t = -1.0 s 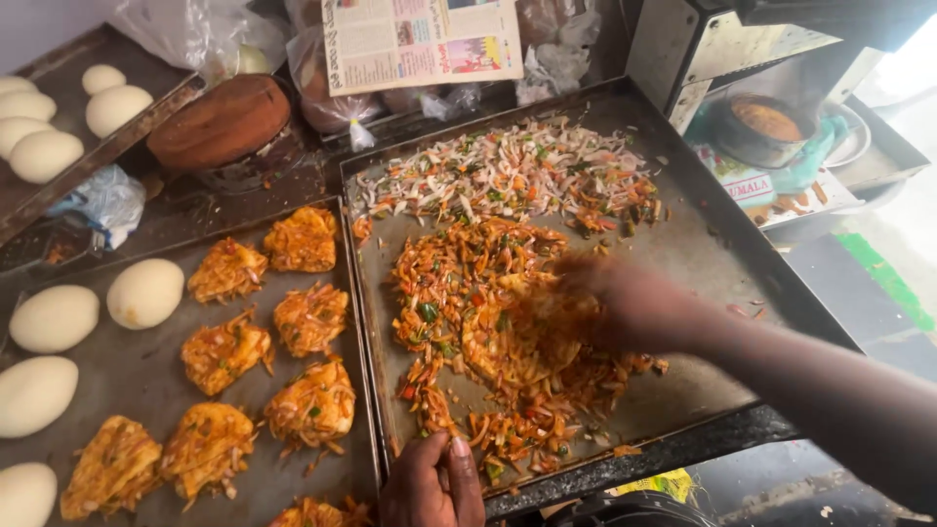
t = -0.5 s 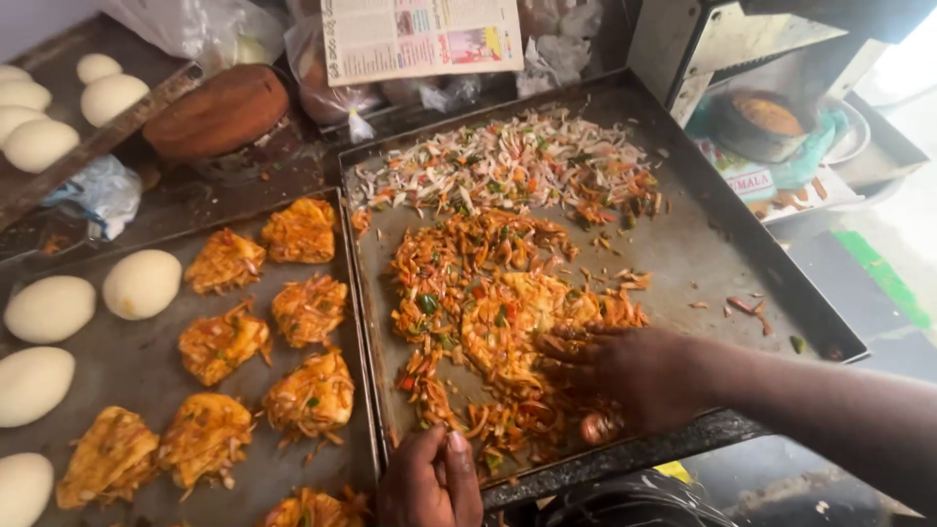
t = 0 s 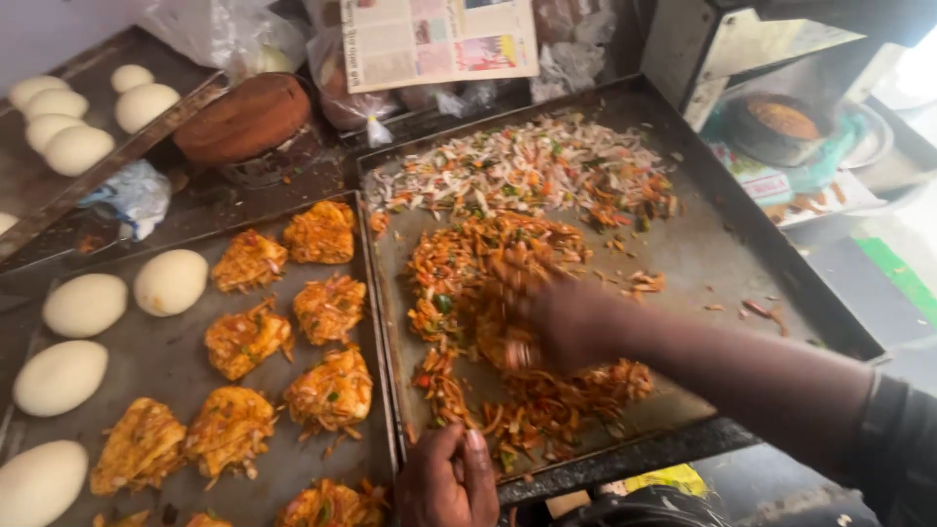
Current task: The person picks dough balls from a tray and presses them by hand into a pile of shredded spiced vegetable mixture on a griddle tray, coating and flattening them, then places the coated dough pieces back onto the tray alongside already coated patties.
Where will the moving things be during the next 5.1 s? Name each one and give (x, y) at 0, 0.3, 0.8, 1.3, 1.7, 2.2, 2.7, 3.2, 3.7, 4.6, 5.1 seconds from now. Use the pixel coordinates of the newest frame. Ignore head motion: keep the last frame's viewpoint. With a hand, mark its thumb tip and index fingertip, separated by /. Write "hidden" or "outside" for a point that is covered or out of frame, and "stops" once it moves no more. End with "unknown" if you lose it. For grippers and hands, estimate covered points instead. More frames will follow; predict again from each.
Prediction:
flattened spice-coated dough piece: (530, 319) (538, 344) (523, 330) (529, 323) (519, 331) (522, 334) (526, 338) (534, 342) (532, 334) (523, 368) (520, 367)
left hand: (470, 438)/(458, 432) (467, 443)/(452, 436) (469, 440)/(448, 428) (467, 434)/(447, 424) (455, 438)/(439, 428) (456, 437)/(439, 431) (456, 438)/(435, 430) (462, 439)/(444, 436) (459, 435)/(440, 431) (459, 440)/(438, 433) (450, 436)/(434, 425)
right hand: (521, 367)/(504, 304) (528, 443)/(484, 365) (518, 370)/(494, 298) (520, 428)/(470, 365) (568, 400)/(534, 324) (517, 369)/(488, 300) (588, 433)/(524, 387) (531, 340)/(509, 297) (512, 299)/(509, 274) (499, 418)/(451, 354) (509, 366)/(481, 310)

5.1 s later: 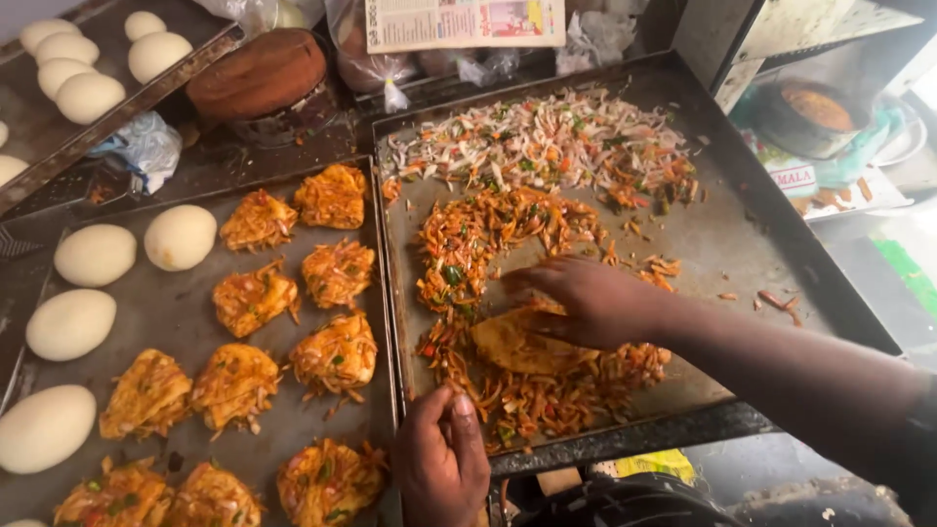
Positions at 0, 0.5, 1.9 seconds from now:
flattened spice-coated dough piece: (536, 340) (585, 326) (583, 321)
right hand: (526, 338)/(499, 280) (579, 316)/(561, 298) (581, 320)/(573, 287)

